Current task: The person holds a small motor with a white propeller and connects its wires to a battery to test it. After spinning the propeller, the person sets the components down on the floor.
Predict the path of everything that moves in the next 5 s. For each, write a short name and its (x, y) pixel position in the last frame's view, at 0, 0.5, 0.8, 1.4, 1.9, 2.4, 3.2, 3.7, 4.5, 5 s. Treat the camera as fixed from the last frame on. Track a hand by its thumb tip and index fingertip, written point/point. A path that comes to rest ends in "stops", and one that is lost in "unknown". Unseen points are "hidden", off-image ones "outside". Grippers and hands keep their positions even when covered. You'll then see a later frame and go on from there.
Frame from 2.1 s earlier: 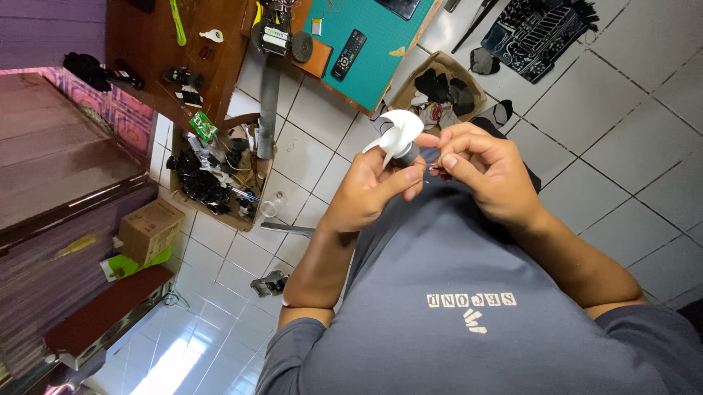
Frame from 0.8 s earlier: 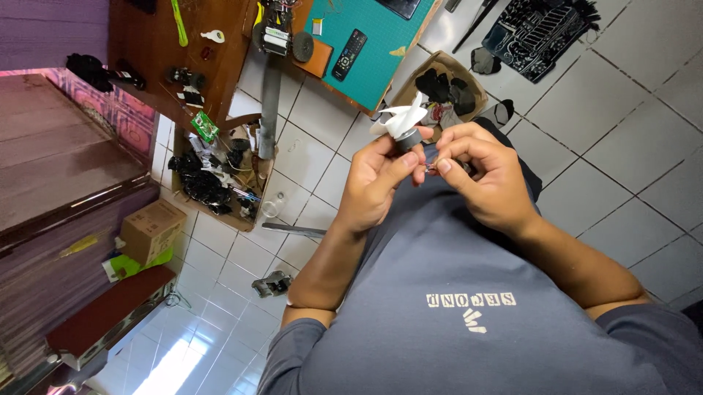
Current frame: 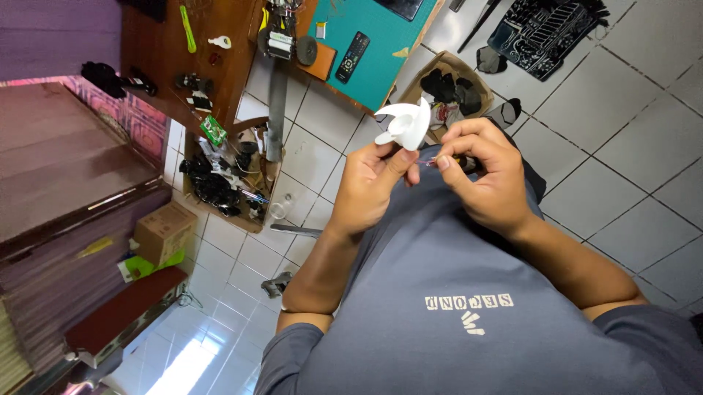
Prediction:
small motor with white propeller: (405, 124) (411, 119) stops

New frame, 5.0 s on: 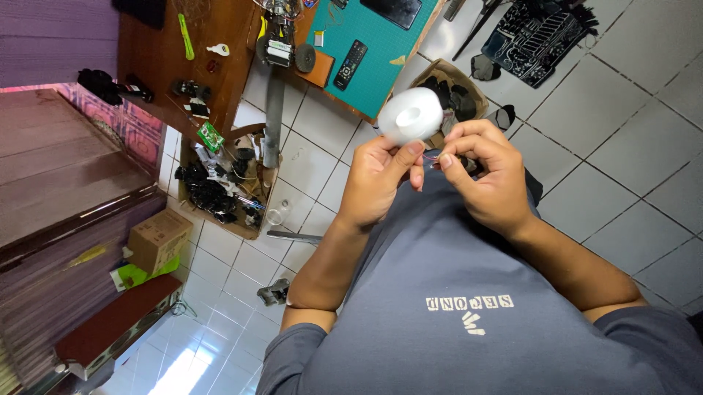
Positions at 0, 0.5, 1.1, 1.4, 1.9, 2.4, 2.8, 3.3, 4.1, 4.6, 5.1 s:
small motor with white propeller: (410, 116) (412, 116) (413, 115) (413, 118) (411, 121) (411, 118) (412, 119) (411, 118) (411, 117) (400, 129) (391, 129)
small battery with yellow tape: (467, 163) (467, 162) (467, 161) (467, 162) (466, 162) (467, 161) (467, 161) (467, 160) (468, 159) (449, 177) (445, 181)
left hand: (417, 144)/(427, 142) (418, 143)/(428, 141) (419, 141)/(430, 137) (421, 147)/(428, 143) (419, 149)/(425, 149) (419, 148)/(424, 147) (420, 147)/(425, 146) (421, 147)/(425, 147) (420, 145)/(425, 146) (409, 156)/(416, 164) (396, 156)/(418, 128)
right hand: (444, 156)/(442, 157) (444, 155)/(443, 157) (444, 154)/(443, 156) (444, 156)/(444, 156) (442, 159)/(443, 156) (444, 156)/(443, 156) (445, 156)/(443, 157) (445, 156)/(443, 156) (445, 154)/(443, 156) (447, 155)/(434, 169) (446, 159)/(426, 171)

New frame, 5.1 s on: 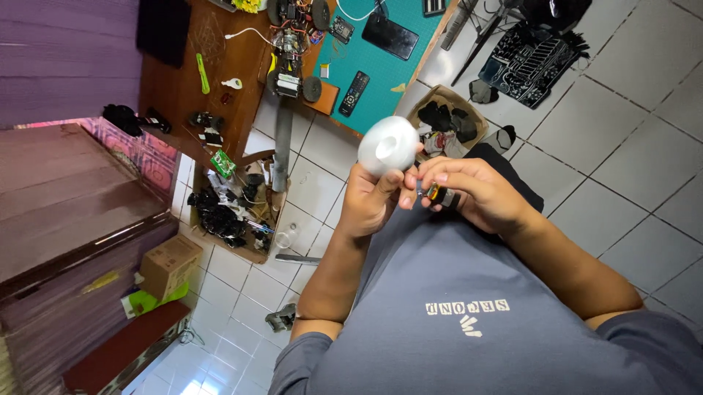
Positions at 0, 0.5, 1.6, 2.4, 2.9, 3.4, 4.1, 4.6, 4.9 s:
small motor with white propeller: (388, 148) (383, 187) (392, 192) (400, 196) (400, 195) (402, 195) (406, 178) (411, 165) (415, 157)
left hand: (394, 172)/(414, 147) (387, 213)/(412, 191) (392, 207)/(410, 195) (401, 215)/(406, 200) (403, 209)/(414, 185) (402, 207)/(414, 195) (411, 194)/(424, 179) (406, 187)/(422, 183) (411, 178)/(433, 171)
right hand: (441, 175)/(423, 187) (430, 214)/(427, 209) (428, 218)/(425, 208) (424, 223)/(413, 216) (426, 221)/(411, 212) (424, 223)/(408, 210) (425, 207)/(413, 205) (429, 196)/(427, 203) (431, 189)/(430, 195)

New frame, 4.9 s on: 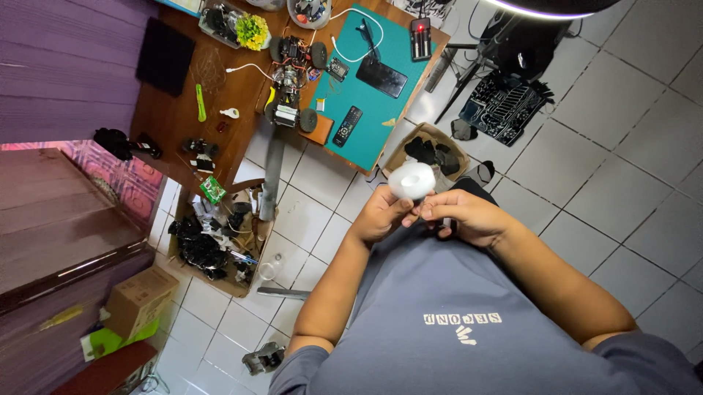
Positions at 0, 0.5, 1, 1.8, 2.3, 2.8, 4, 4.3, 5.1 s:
small motor with white propeller: (412, 182) (424, 175) stops
small battery with yellow tape: (444, 222) (448, 219) (448, 220) (454, 239) stops
left hand: (409, 201)/(427, 195) (421, 191)/(438, 186) (423, 188)/(440, 183) (415, 192)/(443, 198) (414, 188)/(442, 199) (413, 188)/(440, 198) stops
right hand: (427, 212)/(426, 217) (434, 208)/(425, 213) (439, 205)/(431, 209) (443, 219)/(433, 224) stops

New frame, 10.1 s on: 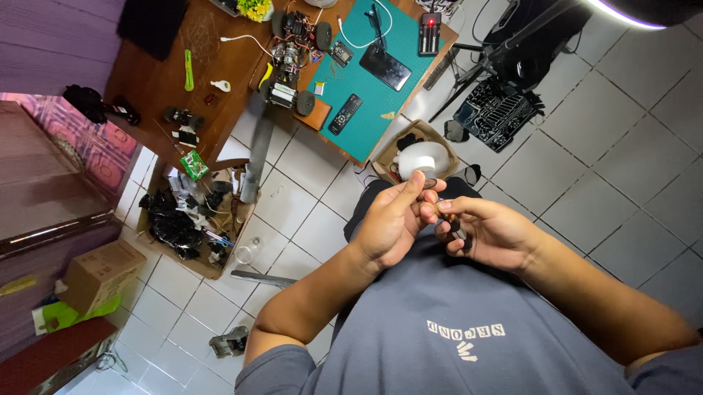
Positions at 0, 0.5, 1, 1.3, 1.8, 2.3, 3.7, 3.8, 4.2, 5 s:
small motor with white propeller: (425, 166) (425, 165) (424, 165) (423, 166) (415, 164) (397, 164) (377, 160) (379, 162) (381, 167) (386, 171)
small battery with yellow tape: (455, 227) (456, 228) (455, 228) (454, 228) (452, 223) (449, 211) (442, 201) (441, 202) (442, 199) (448, 203)
left hand: (413, 174)/(440, 185) (413, 175)/(440, 185) (412, 175)/(439, 186) (411, 174)/(438, 186) (402, 175)/(434, 184) (387, 178)/(419, 178) (365, 176)/(401, 163) (365, 177)/(402, 164) (368, 184)/(403, 168) (373, 190)/(405, 172)
right hand: (445, 205)/(434, 208) (445, 205)/(433, 211) (444, 205)/(434, 210) (444, 205)/(434, 211) (448, 202)/(427, 208) (454, 192)/(432, 195) (441, 194)/(443, 180) (439, 196)/(441, 181) (437, 201)/(436, 172) (430, 208)/(424, 188)

